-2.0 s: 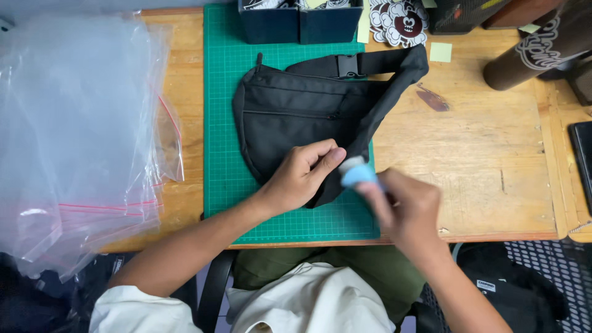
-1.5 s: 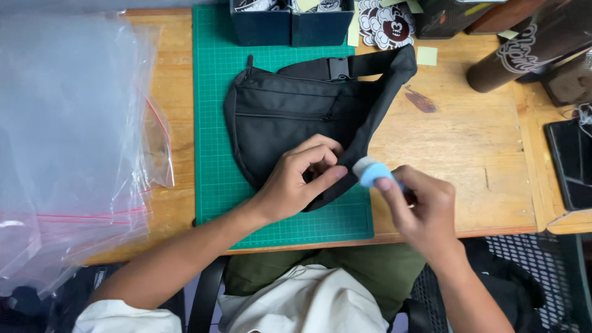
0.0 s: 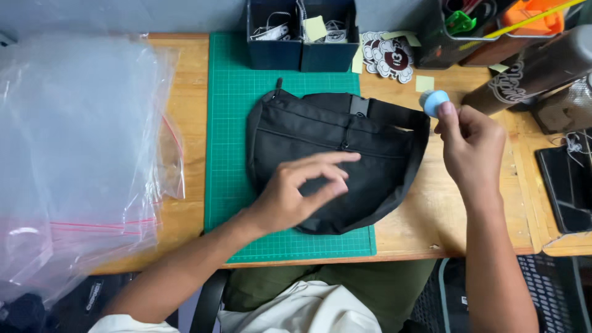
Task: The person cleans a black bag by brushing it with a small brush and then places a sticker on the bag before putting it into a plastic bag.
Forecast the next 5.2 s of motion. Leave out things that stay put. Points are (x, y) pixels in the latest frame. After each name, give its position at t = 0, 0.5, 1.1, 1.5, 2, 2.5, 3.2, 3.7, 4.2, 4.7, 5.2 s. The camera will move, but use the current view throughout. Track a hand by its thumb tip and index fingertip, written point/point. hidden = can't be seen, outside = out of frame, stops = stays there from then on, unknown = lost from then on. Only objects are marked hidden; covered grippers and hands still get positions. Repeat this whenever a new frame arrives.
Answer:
black waist bag: (333, 162) (338, 165) (328, 163) (321, 165) (346, 178) (355, 180) (361, 177) (358, 181) (347, 171) (341, 155) (335, 148)
small light blue brush: (441, 111) (430, 155) (357, 209) (369, 201) (400, 170) (448, 149) (367, 205) (388, 169) (300, 211) (348, 208) (379, 140)
left hand: (344, 185)/(343, 188) (317, 153)/(306, 143) (323, 149)/(318, 144) (280, 117)/(266, 94) (297, 144)/(305, 116) (347, 222)/(353, 173) (347, 222)/(355, 165) (345, 200)/(348, 191) (309, 156)/(312, 147) (301, 172)/(301, 160) (319, 169)/(304, 188)
right hand: (446, 103)/(439, 137) (402, 164)/(424, 170) (373, 190)/(367, 207) (382, 206)/(376, 201) (405, 184)/(410, 186) (448, 157)/(450, 161) (371, 205)/(374, 213) (393, 174)/(395, 180) (304, 219)/(319, 223) (360, 209)/(357, 206) (369, 152)/(379, 143)

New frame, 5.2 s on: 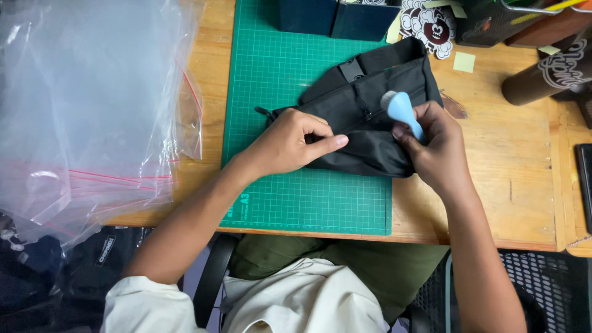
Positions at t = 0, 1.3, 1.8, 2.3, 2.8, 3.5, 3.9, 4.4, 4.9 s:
black waist bag: (361, 120) (385, 111) (397, 113) (375, 131) (343, 144) (341, 146) (346, 142) (386, 160) (380, 139)
small light blue brush: (408, 117) (391, 157) (424, 180) (509, 132) (442, 59) (393, 100) (398, 95) (363, 99) (523, 46)
left hand: (343, 139)/(324, 158) (351, 139)/(360, 131) (335, 139)/(344, 136) (323, 172)/(323, 179) (283, 106)/(259, 111) (287, 94)/(269, 75) (294, 80)/(285, 49) (287, 86)/(324, 72) (252, 49)/(235, 19)
right hand: (395, 129)/(408, 120) (400, 166)/(398, 164) (429, 184)/(430, 184) (515, 141)/(508, 148) (422, 69)/(447, 74) (391, 106)/(401, 104) (386, 107)/(405, 96) (330, 108)/(345, 47) (473, 87)/(454, 34)

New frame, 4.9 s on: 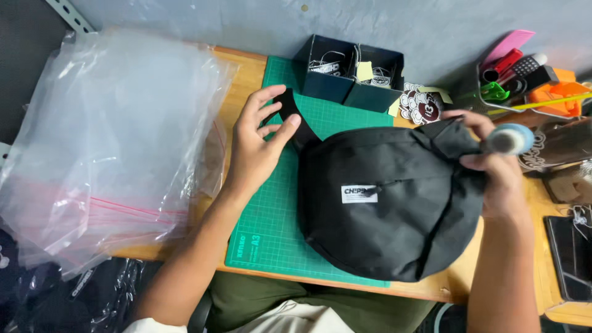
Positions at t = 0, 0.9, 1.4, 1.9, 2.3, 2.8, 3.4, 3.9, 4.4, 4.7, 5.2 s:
black waist bag: (390, 199) (356, 208) (347, 208) (338, 196) (330, 202) (326, 201) (323, 205) (319, 203) (327, 193) (332, 196) (332, 197)
small light blue brush: (507, 142) (437, 153) (442, 168) stops
left hand: (295, 117)/(283, 91) (323, 167)/(320, 159) (314, 158)/(322, 158) (308, 149)/(320, 147) (308, 146)/(316, 140) (305, 149)/(309, 147) (302, 139)/(289, 141) (300, 145)/(280, 149) (299, 145)/(271, 139) (304, 146)/(276, 147) (304, 155)/(294, 149)
right hand: (471, 167)/(453, 123) (441, 160)/(441, 147) (311, 105)/(309, 85) (305, 122)/(297, 127) (328, 163)/(365, 176) (319, 171)/(319, 152) (372, 164)/(375, 165) (380, 172)/(372, 161) (390, 151)/(379, 156) (385, 163)/(390, 169) (377, 150)/(377, 149)

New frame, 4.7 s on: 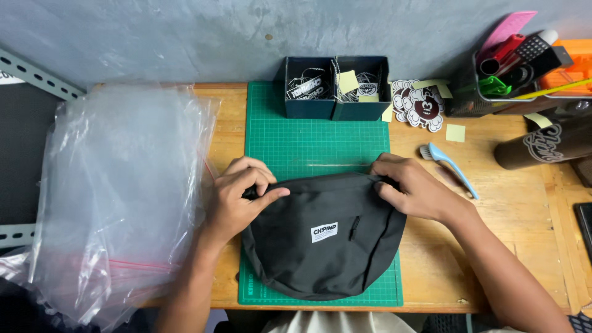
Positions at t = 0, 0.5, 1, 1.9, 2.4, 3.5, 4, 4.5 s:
black waist bag: (324, 234) (326, 231) (330, 228) (342, 234) (332, 228) (328, 231) (334, 237) (340, 236)
thin white tag string: hidden hidden (340, 75) (414, 165) (387, 170) (388, 174) (384, 178) (394, 177)
left hand: (287, 189)/(258, 198) (292, 192)/(282, 186) (291, 184)/(290, 176) (383, 194)/(383, 185) (384, 175)/(385, 174) (373, 171)/(379, 167) (380, 188)/(391, 177) (387, 179)/(394, 179)
right hand: (377, 185)/(385, 190) (365, 176)/(367, 172) (341, 71)/(340, 74) (420, 156)/(410, 149) (396, 167)/(395, 163) (396, 169)/(393, 149) (402, 174)/(394, 157) (405, 173)/(400, 146)

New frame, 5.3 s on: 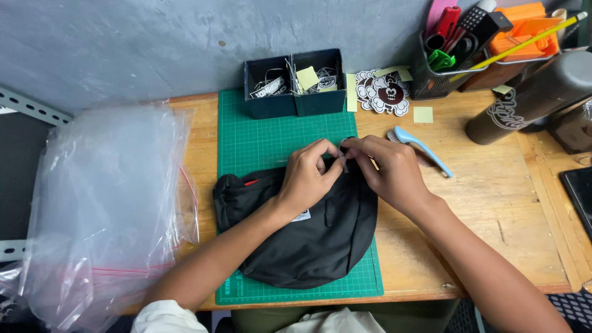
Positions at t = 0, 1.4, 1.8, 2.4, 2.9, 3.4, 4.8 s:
thin white tag string: (343, 160) (346, 146) (352, 137) (343, 151) (355, 153) stops
left hand: (340, 161)/(339, 157) (333, 152)/(335, 149) (333, 149)/(336, 128) (338, 152)/(342, 148) (345, 158)/(351, 158) (343, 153)/(349, 153) (346, 147)/(354, 145)
right hand: (353, 148)/(340, 146) (359, 136)/(355, 122) (361, 132)/(354, 125) (348, 149)/(344, 145) (366, 156)/(364, 155) (369, 150)/(365, 146) (369, 146)/(364, 148)

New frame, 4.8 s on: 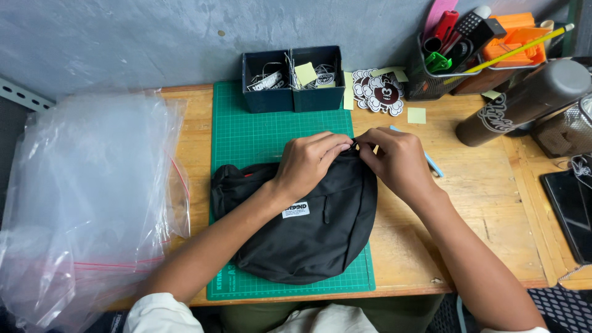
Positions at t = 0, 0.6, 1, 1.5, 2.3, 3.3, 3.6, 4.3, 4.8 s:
thin white tag string: (355, 146) (345, 144) (331, 140) (335, 151) (338, 159) (338, 162) (338, 163) (336, 169) (345, 162)
skull and crossbones sticker tag: (386, 93) (386, 93) (386, 93) (386, 93) (386, 93) (375, 99) (373, 103) (377, 101) (367, 136)
left hand: (346, 143)/(353, 141) (342, 149)/(348, 138) (327, 146)/(331, 130) (320, 156)/(322, 137) (326, 165)/(323, 170) (333, 170)/(337, 173) (332, 171)/(337, 173) (333, 163)/(330, 164) (339, 155)/(339, 156)
right hand: (366, 143)/(361, 145) (355, 148)/(352, 146) (352, 149)/(351, 149) (354, 148)/(354, 150) (350, 157)/(361, 161) (365, 117)/(387, 86) (361, 124)/(390, 80) (382, 103)/(400, 87) (379, 124)/(383, 109)

